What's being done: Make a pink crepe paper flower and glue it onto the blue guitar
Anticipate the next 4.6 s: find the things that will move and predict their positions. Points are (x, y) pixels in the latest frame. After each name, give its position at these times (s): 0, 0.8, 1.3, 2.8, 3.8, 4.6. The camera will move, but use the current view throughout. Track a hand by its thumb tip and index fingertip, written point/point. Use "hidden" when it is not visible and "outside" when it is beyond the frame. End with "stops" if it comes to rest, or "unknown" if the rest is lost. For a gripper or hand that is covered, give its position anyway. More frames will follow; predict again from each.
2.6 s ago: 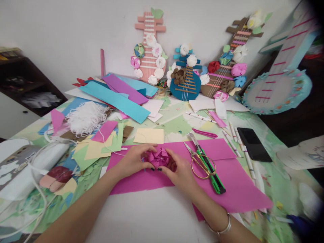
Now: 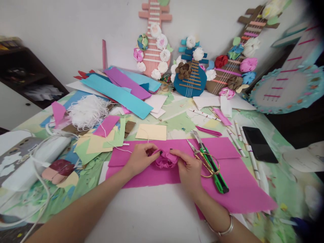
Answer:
pink crepe paper flower: (166, 161) (165, 163) (166, 163) (162, 153) stops
left hand: (160, 152)/(160, 155) (163, 154)/(166, 154) (163, 153)/(167, 155) (156, 141)/(161, 139) (160, 165)/(162, 133) (163, 162)/(167, 139)
right hand: (180, 159)/(170, 153) (175, 157)/(168, 153) (176, 157)/(168, 154) (165, 162)/(168, 142) (170, 158)/(169, 146) (175, 157)/(167, 148)

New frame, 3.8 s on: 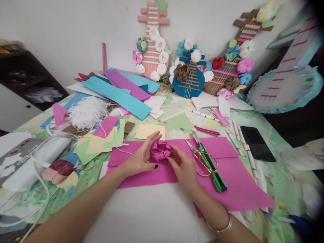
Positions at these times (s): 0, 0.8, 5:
pink crepe paper flower: (161, 151) (161, 153) (172, 165)
blue hot glue gun: (302, 225) (302, 225) (269, 204)
crumpled white tissue: (311, 199) (311, 199) (241, 192)
left hand: (159, 164)/(160, 133) (162, 162)/(166, 139) (209, 161)/(215, 139)
right hand: (168, 158)/(168, 145) (174, 156)/(165, 148) (253, 213)/(261, 200)

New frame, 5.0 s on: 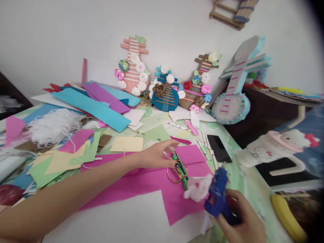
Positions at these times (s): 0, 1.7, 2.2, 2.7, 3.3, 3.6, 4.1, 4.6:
pink crepe paper flower: (135, 171) (135, 171) (136, 168) (136, 169) (143, 155) (163, 145) (178, 124) (174, 128)
blue hot glue gun: (219, 196) hidden (207, 149) (177, 151) (172, 157) (176, 162) stops
crumpled white tissue: (198, 188) (160, 123) stops
left hand: (174, 165)/(181, 146) (152, 138)/(154, 130) (144, 157)/(138, 154) (136, 166)/(136, 163) (149, 153)/(151, 150) (156, 148)/(160, 141) (163, 138)/(164, 130) (162, 138)/(163, 134)

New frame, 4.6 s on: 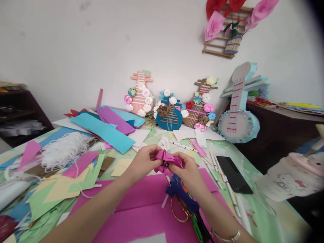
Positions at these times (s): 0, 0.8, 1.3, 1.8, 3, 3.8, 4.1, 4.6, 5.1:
pink crepe paper flower: (167, 162) (168, 165) (169, 157) (167, 161) (170, 163) (168, 164) (169, 165) (170, 165) (165, 156)
left hand: (164, 163)/(165, 158) (161, 161)/(164, 163) (166, 164)/(167, 152) (162, 156)/(167, 151) (168, 161)/(165, 145) (162, 154)/(163, 154) (163, 157)/(169, 155) (165, 159)/(167, 149) (167, 157)/(164, 149)
right hand: (168, 165)/(169, 162) (167, 165)/(168, 162) (175, 161)/(175, 154) (177, 162)/(169, 156) (177, 160)/(175, 159) (176, 163)/(175, 163) (177, 161)/(175, 161) (178, 162)/(175, 158) (174, 159)/(175, 149)

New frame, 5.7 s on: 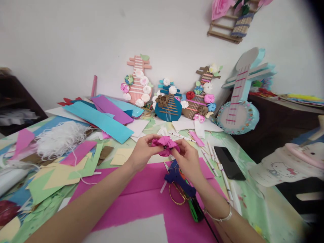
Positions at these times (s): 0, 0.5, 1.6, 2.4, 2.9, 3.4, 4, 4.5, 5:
pink crepe paper flower: (165, 146) (164, 151) (163, 149) (163, 150) (167, 153) (168, 156) (164, 148) (165, 149) (166, 152)
left hand: (167, 148)/(164, 140) (168, 155)/(169, 148) (169, 150)/(163, 144) (170, 151)/(166, 144) (172, 153)/(170, 147) (171, 157)/(168, 150) (169, 149)/(167, 142) (170, 150)/(167, 143) (171, 153)/(166, 143)
right hand: (172, 148)/(171, 147) (175, 151)/(172, 151) (175, 151)/(171, 144) (172, 151)/(173, 142) (172, 151)/(173, 145) (176, 155)/(172, 145) (171, 152)/(171, 142) (170, 149)/(174, 143) (172, 148)/(175, 144)

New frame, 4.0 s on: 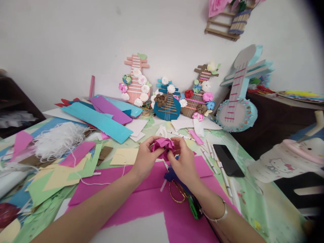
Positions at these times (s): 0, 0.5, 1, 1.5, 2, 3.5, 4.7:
right hand: (170, 151)/(170, 141) (169, 148)/(172, 142) (171, 146)/(174, 143) (168, 148)/(173, 144) (174, 150)/(171, 143) (174, 148)/(171, 149) (174, 146)/(173, 146)

